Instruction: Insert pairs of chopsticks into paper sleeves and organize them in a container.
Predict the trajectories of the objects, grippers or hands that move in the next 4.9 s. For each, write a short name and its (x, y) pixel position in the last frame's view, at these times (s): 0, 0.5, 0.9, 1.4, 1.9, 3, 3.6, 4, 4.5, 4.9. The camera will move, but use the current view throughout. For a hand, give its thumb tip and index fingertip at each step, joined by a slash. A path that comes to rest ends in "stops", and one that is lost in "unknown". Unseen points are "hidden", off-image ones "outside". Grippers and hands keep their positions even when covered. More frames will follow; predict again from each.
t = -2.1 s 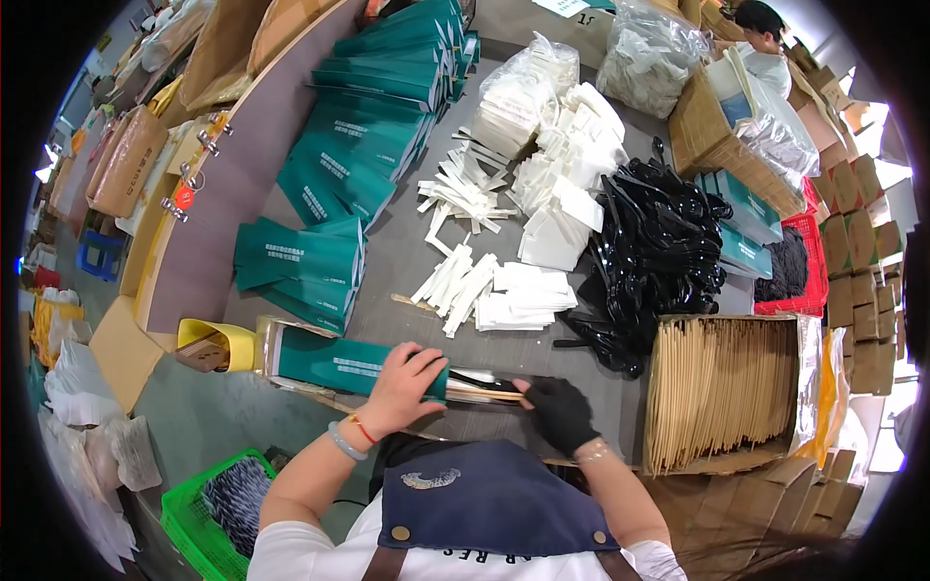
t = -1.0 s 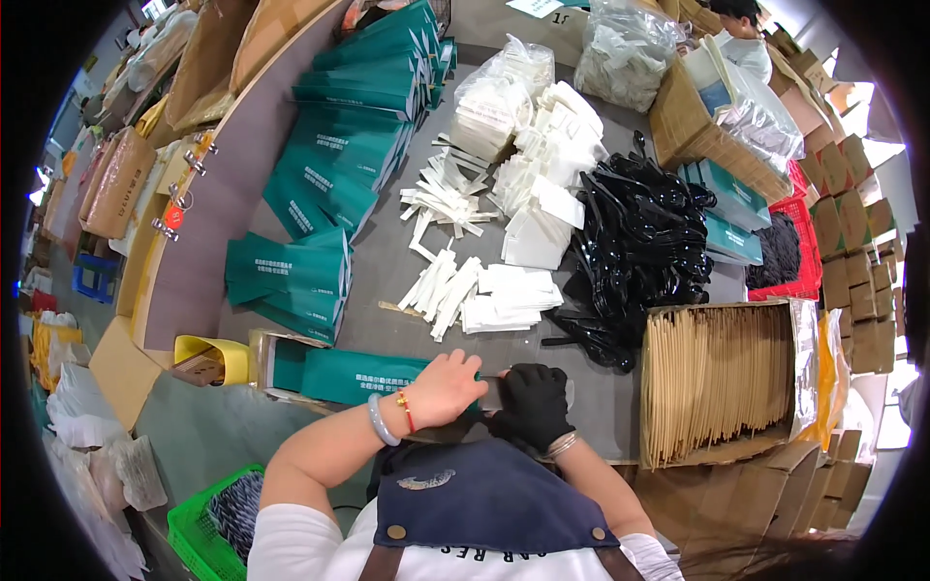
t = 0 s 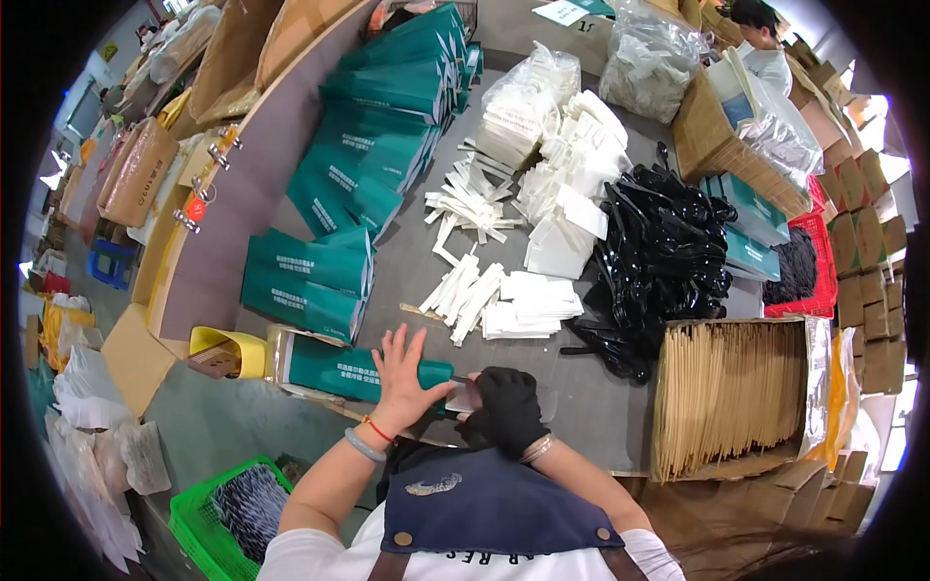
teal paper sleeve: (369, 375) (366, 379) (366, 379) (366, 379) (366, 379) (366, 379) (366, 379) (366, 379) (362, 377) (401, 385)
metal guide scoop: (474, 395) (495, 403) (495, 403) (495, 403) (495, 403) (495, 403) (495, 403) (495, 403) (495, 403) (529, 399)
pair of wooden chopsticks: hidden hidden hidden (641, 390) (602, 313) (566, 328) (537, 359) (473, 388) (492, 401) hidden
folded white napkin: hidden hidden hidden hidden (531, 290) (487, 400) (492, 400) (490, 406) (476, 405) hidden
left hand: (450, 382)/(421, 334) (453, 313)/(447, 315) (521, 291)/(516, 274) (514, 297)/(515, 274) (517, 297)/(518, 280) (462, 415)/(473, 406) (459, 425)/(472, 407) (457, 425)/(470, 410) (438, 417)/(447, 374) (475, 419)/(493, 379)
right hand: (470, 420)/(480, 381) (701, 412)/(709, 409) (711, 411)/(709, 417) (625, 400)/(621, 395) (612, 356)/(621, 353) (607, 356)/(612, 348) (571, 381)/(577, 372) (520, 400)/(524, 392) (543, 414)/(538, 397) (508, 412)/(511, 403)

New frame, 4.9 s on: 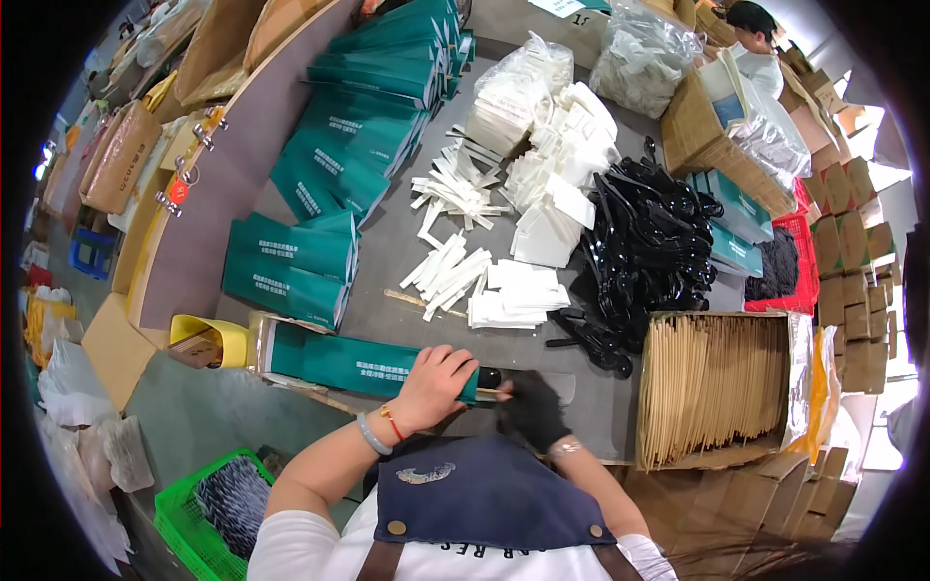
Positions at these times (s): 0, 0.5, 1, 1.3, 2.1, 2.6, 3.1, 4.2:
teal paper sleeve: (388, 370) (342, 328) (284, 275) stops
metal guide scoop: (516, 386) (568, 388) (510, 386) (455, 380) (475, 387) stops
pair of wooden chopsticks: hidden hidden hidden hidden hidden (687, 395) (567, 313) (478, 366)
folded white napkin: hidden hidden hidden hidden hidden (517, 273) (488, 376) (468, 388)
left hand: (462, 406)/(480, 365) (423, 364)/(442, 348) (433, 380)/(400, 328) (436, 371)/(414, 322) (490, 279)/(487, 272) (502, 285)/(502, 263) (468, 379)/(470, 364) (430, 406)/(438, 375)
right hand: (495, 399)/(497, 391) (526, 401)/(545, 362) (511, 412)/(526, 373) (454, 404)/(460, 361) (692, 407)/(698, 405) (663, 399)/(655, 396) (593, 348)/(598, 342) (514, 391)/(515, 369)

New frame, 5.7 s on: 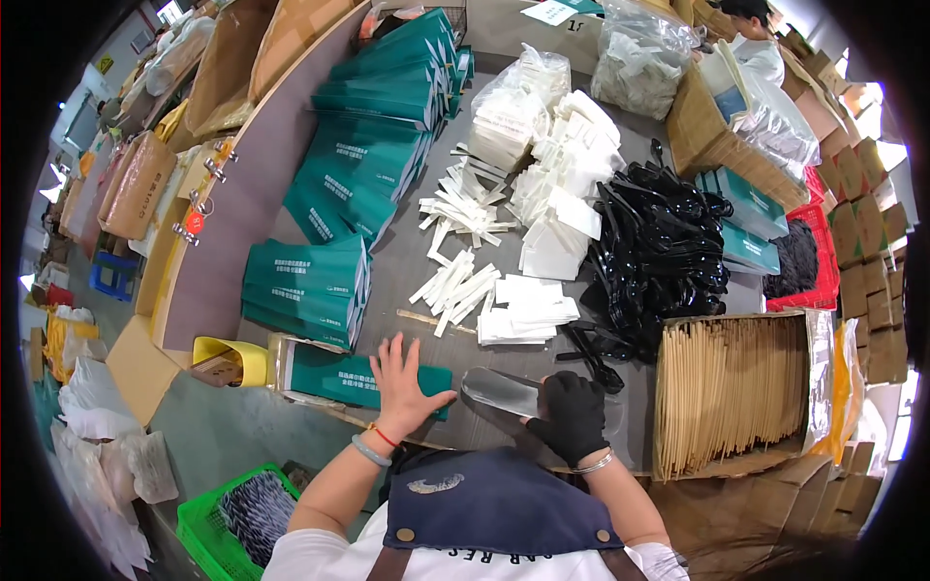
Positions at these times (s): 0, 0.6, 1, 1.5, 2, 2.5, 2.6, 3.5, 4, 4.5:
pair of wooden chopsticks: hidden hidden hidden hidden (572, 328) (565, 348) (525, 362) (540, 356) (512, 365) (503, 394)
folded white napkin: hidden hidden hidden (528, 288) (514, 382) (494, 395) (499, 394) (476, 397) stops
left hand: (447, 392)/(417, 340) (466, 340)/(455, 315) (480, 296)/(478, 292) (512, 298)/(513, 277) (494, 383)/(492, 368) (469, 400)/(472, 395) (467, 406)/(471, 399) (449, 418)/(458, 393) (448, 420)/(456, 391) (440, 419)/(445, 374)
right hand: (527, 423)/(545, 385) (516, 398)/(530, 366) (713, 412)/(721, 413) (715, 421)/(717, 424) (583, 358)/(593, 350) (577, 376)/(583, 367) (546, 388)/(552, 377) (558, 389)/(562, 366) (547, 398)/(546, 377) (552, 411)/(547, 395)

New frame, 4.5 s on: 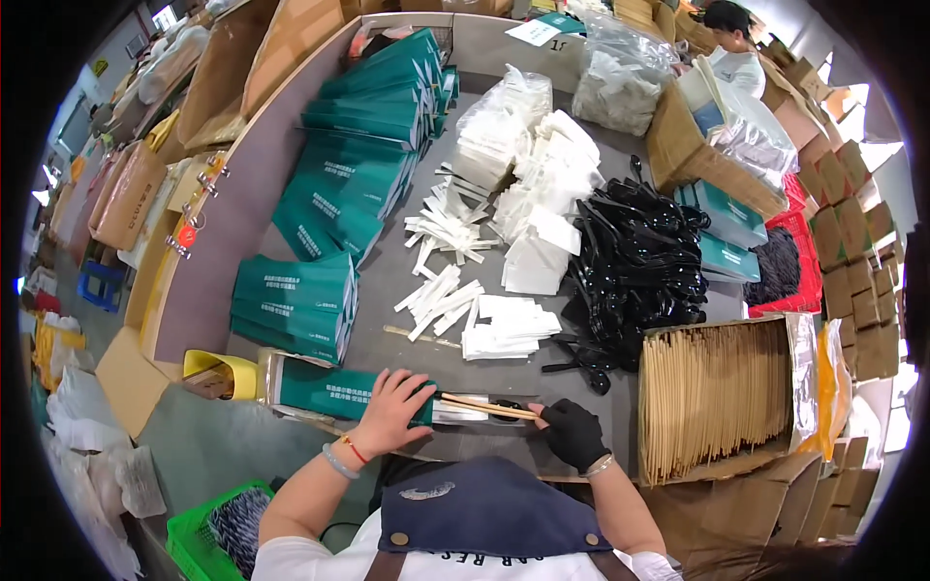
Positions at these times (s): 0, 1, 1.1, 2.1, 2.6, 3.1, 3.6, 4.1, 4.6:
teal paper sleeve: (356, 394) (391, 396) (391, 397) (382, 397) stops
pair of wooden chopsticks: (488, 407) (495, 416) (495, 416) (527, 421) (522, 419) stops
left hand: (427, 432)/(431, 388) (458, 433)/(474, 390) (458, 434)/(474, 391) (447, 434)/(464, 392) (447, 437)/(471, 409) (451, 428)/(470, 401) stops
right hand: (537, 423)/(532, 407) (534, 416)/(534, 412) (536, 417)/(536, 412) (593, 427)/(596, 422) (581, 424)/(579, 420) stops

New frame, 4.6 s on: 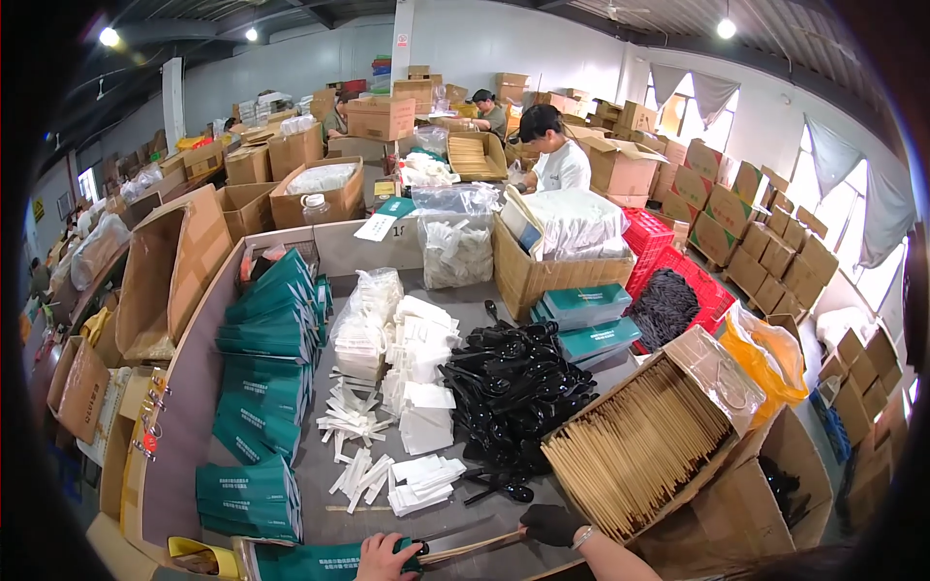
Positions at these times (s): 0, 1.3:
metal guide scoop: (456, 536) (444, 555)
right hand: (525, 532)/(524, 529) (450, 569)/(444, 536)

